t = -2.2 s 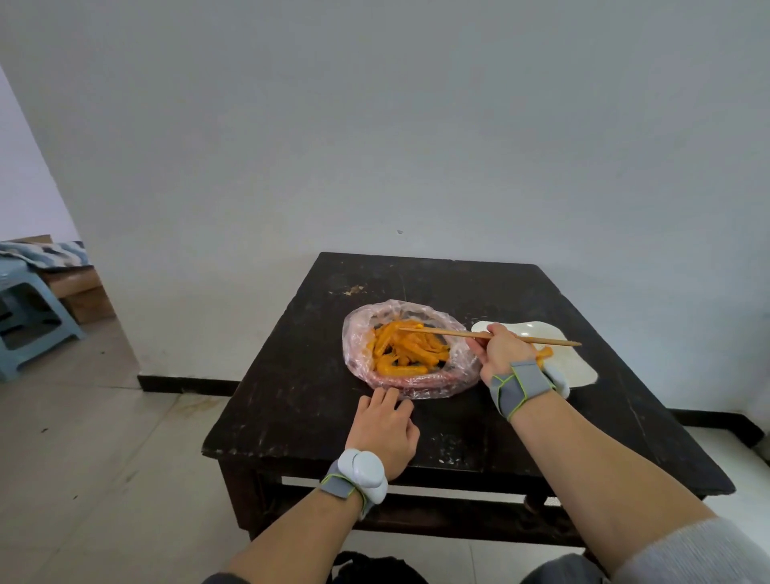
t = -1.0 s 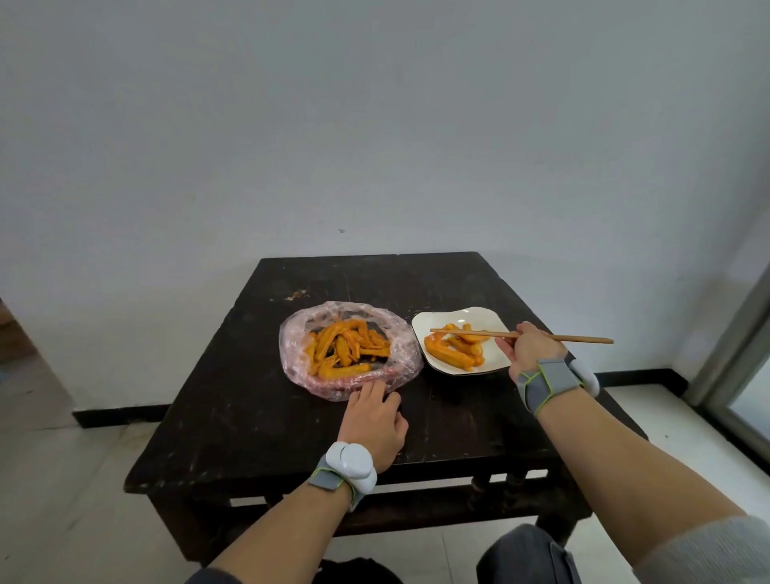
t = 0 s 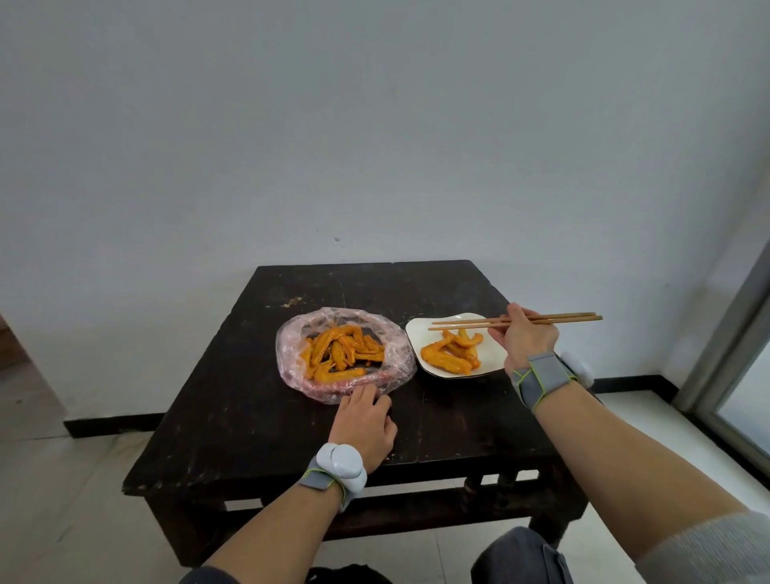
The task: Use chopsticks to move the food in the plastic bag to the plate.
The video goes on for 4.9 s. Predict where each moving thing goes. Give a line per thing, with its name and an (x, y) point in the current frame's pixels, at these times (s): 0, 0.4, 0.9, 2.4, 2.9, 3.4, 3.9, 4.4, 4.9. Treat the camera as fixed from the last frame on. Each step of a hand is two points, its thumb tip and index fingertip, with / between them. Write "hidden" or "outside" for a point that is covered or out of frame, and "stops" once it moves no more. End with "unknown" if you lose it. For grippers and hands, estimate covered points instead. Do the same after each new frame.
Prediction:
pair of wooden chopsticks: (516, 320) (466, 324) (411, 343) (450, 325) (427, 337) (443, 335) (503, 321) (498, 333) (516, 325)
thick curved orange food strip: (339, 374) (339, 374) (339, 374) (365, 355) (359, 359) (370, 340) (428, 321) (435, 337) (434, 338)
left hand: (391, 413)/(388, 403) (360, 419)/(357, 405) (348, 422)/(345, 413) (349, 421)/(346, 410) (345, 421)/(344, 412) (350, 421)/(348, 412) (385, 415)/(382, 403) stops
right hand: (511, 307)/(509, 312) (468, 307)/(457, 317) (411, 328)/(404, 335) (449, 312)/(447, 316) (424, 323)/(422, 328) (443, 326)/(438, 328) (505, 308)/(499, 313) (497, 319)/(492, 322) (512, 313)/(511, 314)

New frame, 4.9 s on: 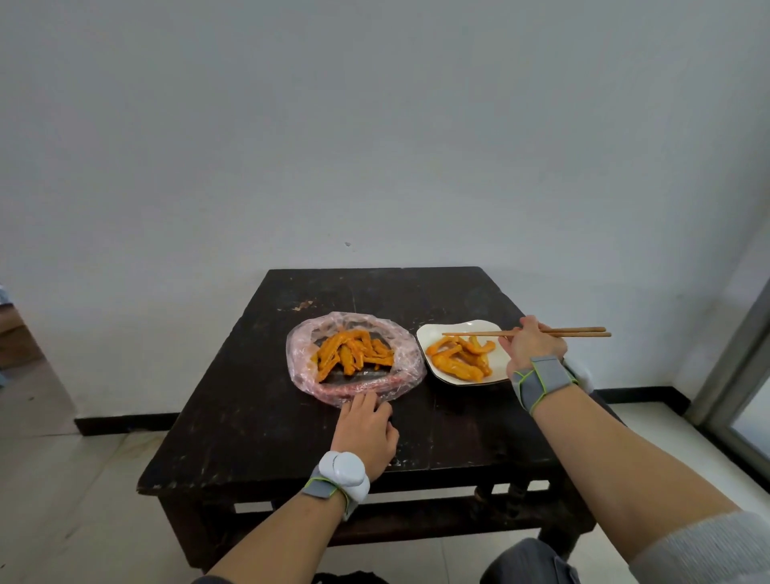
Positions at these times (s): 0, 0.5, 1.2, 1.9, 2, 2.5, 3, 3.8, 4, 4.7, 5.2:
pair of wooden chopsticks: (527, 332) (460, 330) (402, 331) (416, 336) (424, 335) (484, 322) (540, 335) (548, 333) (537, 326) (432, 337) (389, 347)
arched orange food strip: hidden hidden (334, 340) (338, 333) (340, 332) (401, 310) (464, 323) (464, 340) (464, 340) hidden hidden
left hand: (391, 420)/(389, 413) (362, 422)/(360, 410) (359, 426)/(354, 417) (356, 426)/(352, 419) (358, 428)/(354, 420) (369, 422)/(366, 411) (398, 417)/(392, 409) (397, 414)/(393, 406) (394, 417)/(390, 408) (349, 424)/(347, 414) (348, 426)/(344, 419)
right hand: (524, 321)/(522, 322) (468, 314)/(452, 321) (406, 317)/(397, 328) (413, 328)/(414, 331) (421, 325)/(422, 328) (481, 314)/(481, 315) (539, 325)/(540, 330) (548, 319)/(548, 326) (538, 312)/(536, 318) (436, 317)/(427, 325) (386, 332)/(386, 336)

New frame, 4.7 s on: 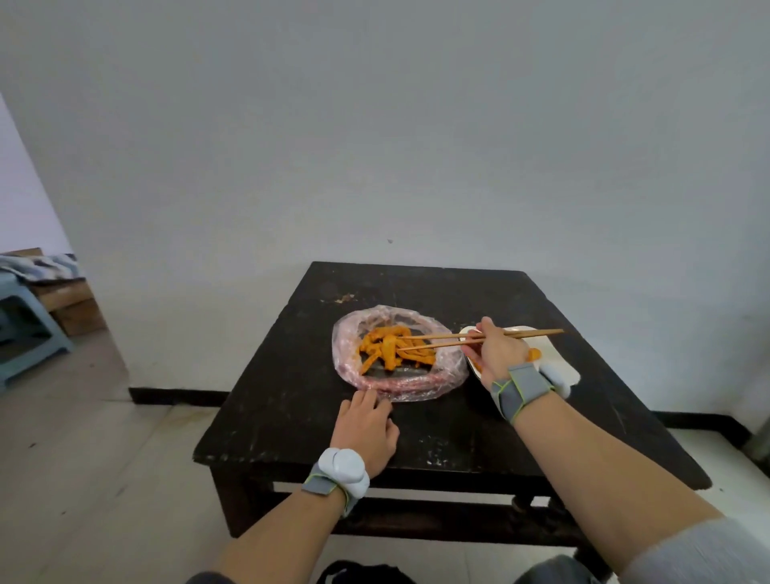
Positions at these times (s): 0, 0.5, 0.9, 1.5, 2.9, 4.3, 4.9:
pair of wooden chopsticks: (480, 338) (434, 345) (457, 335) (502, 325) (493, 331) (574, 335) (538, 316)
orange food strip: (371, 360) (371, 360) (373, 342) (398, 324) (413, 326) (502, 348) (502, 348)
left hand: (392, 417)/(389, 408) (391, 419)/(386, 412) (392, 418)/(388, 411) (394, 416)/(391, 408) (406, 416)/(403, 409) (440, 415)/(436, 407) (421, 420)/(416, 413)
right hand: (485, 319)/(475, 326) (432, 329)/(432, 334) (461, 324)/(458, 325) (507, 316)/(504, 313) (499, 322)/(496, 320) (574, 320)/(570, 316) (539, 288)/(525, 305)

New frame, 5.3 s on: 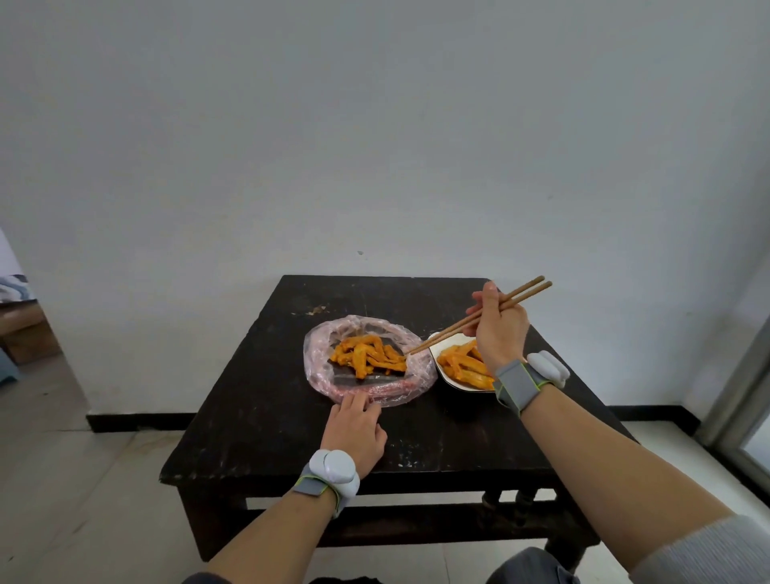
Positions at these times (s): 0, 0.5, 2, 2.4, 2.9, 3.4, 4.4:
pair of wooden chopsticks: (479, 317) (445, 337) (478, 335) (547, 334) (531, 341) (529, 336) (433, 335)
forked orange food strip: (360, 359) (360, 359) (395, 322) (460, 322) (464, 348) (455, 347) hidden
left hand: (380, 423)/(377, 413) (376, 426)/(372, 418) (377, 424)/(374, 416) (411, 414)/(407, 403) (413, 417)/(407, 410) (412, 415)/(407, 407) (387, 428)/(381, 422)
right hand: (493, 285)/(472, 299) (443, 318)/(435, 330) (482, 329)/(479, 328) (552, 327)/(550, 327) (540, 329)/(536, 326) (534, 321)/(527, 322) (426, 317)/(421, 325)

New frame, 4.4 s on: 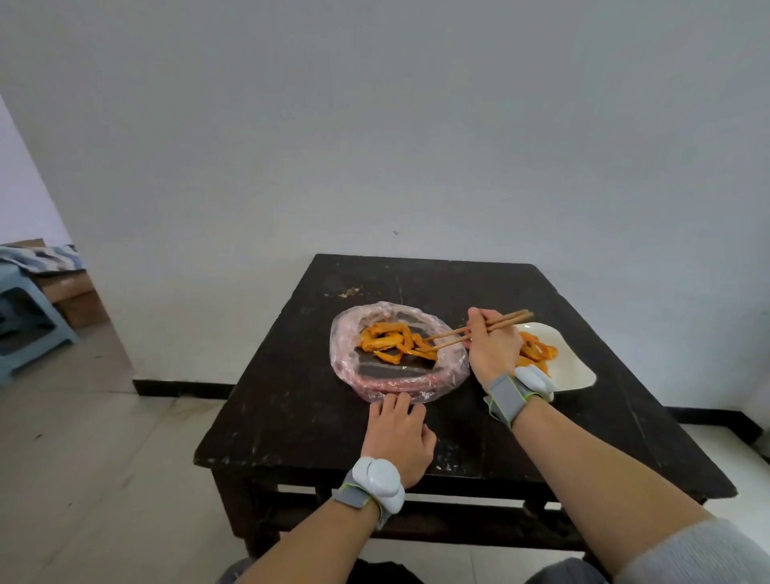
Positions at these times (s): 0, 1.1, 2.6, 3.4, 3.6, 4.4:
pair of wooden chopsticks: (480, 329) (480, 335) (545, 326) (644, 364) (648, 368) (592, 337)
curled orange food piece: (422, 352) (422, 350) (449, 316) (532, 340) stops
left hand: (427, 426)/(419, 418) (426, 427)/(417, 420) (430, 422)/(425, 412) (461, 417)/(452, 407) (461, 416)/(453, 407) (446, 430)/(441, 416)
right hand: (474, 308)/(467, 317) (489, 320)/(483, 317) (553, 325)/(548, 318) (657, 363)/(665, 361) (662, 360)/(660, 358) (613, 320)/(598, 328)

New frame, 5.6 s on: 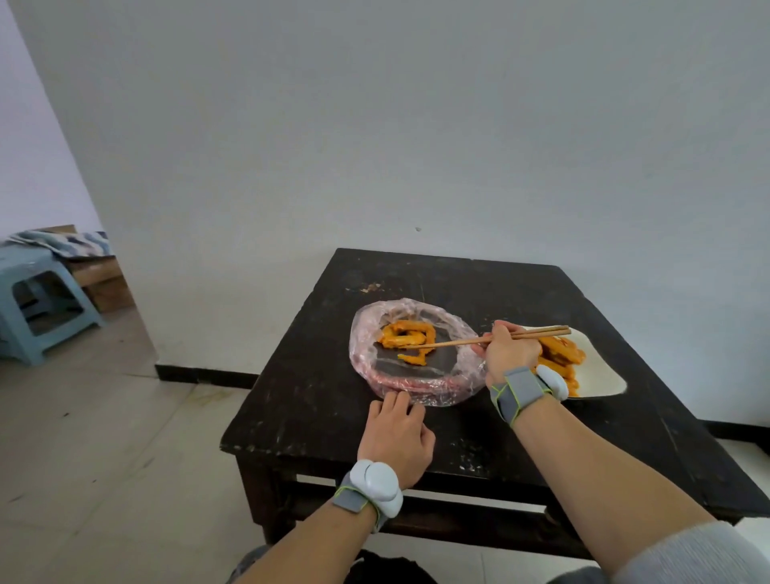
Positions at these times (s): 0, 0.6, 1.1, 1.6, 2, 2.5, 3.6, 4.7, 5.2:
pair of wooden chopsticks: (486, 338) (493, 345) (474, 338) (478, 330) (498, 327) (592, 324) (534, 327) (495, 321) (533, 322)
short orange food strip: (411, 359) (401, 359) (395, 356) (405, 344) (414, 335) (490, 320) hidden hidden hidden
long bent orange food strip: (422, 330) (422, 330) (422, 330) (422, 330) (422, 330) (422, 330) (422, 330) (417, 322) (440, 339)
left hand: (423, 426)/(417, 419) (423, 425)/(416, 418) (423, 425)/(416, 419) (423, 427)/(416, 421) (422, 426)/(416, 420) (451, 419)/(447, 409) (447, 428)/(442, 416) (431, 425)/(423, 419) (431, 426)/(425, 418)
right hand: (496, 327)/(492, 326) (496, 326)/(495, 334) (477, 317)/(474, 327) (480, 308)/(475, 317) (503, 307)/(498, 316) (604, 305)/(598, 314) (545, 304)/(535, 314) (511, 312)/(507, 307) (545, 314)/(541, 310)

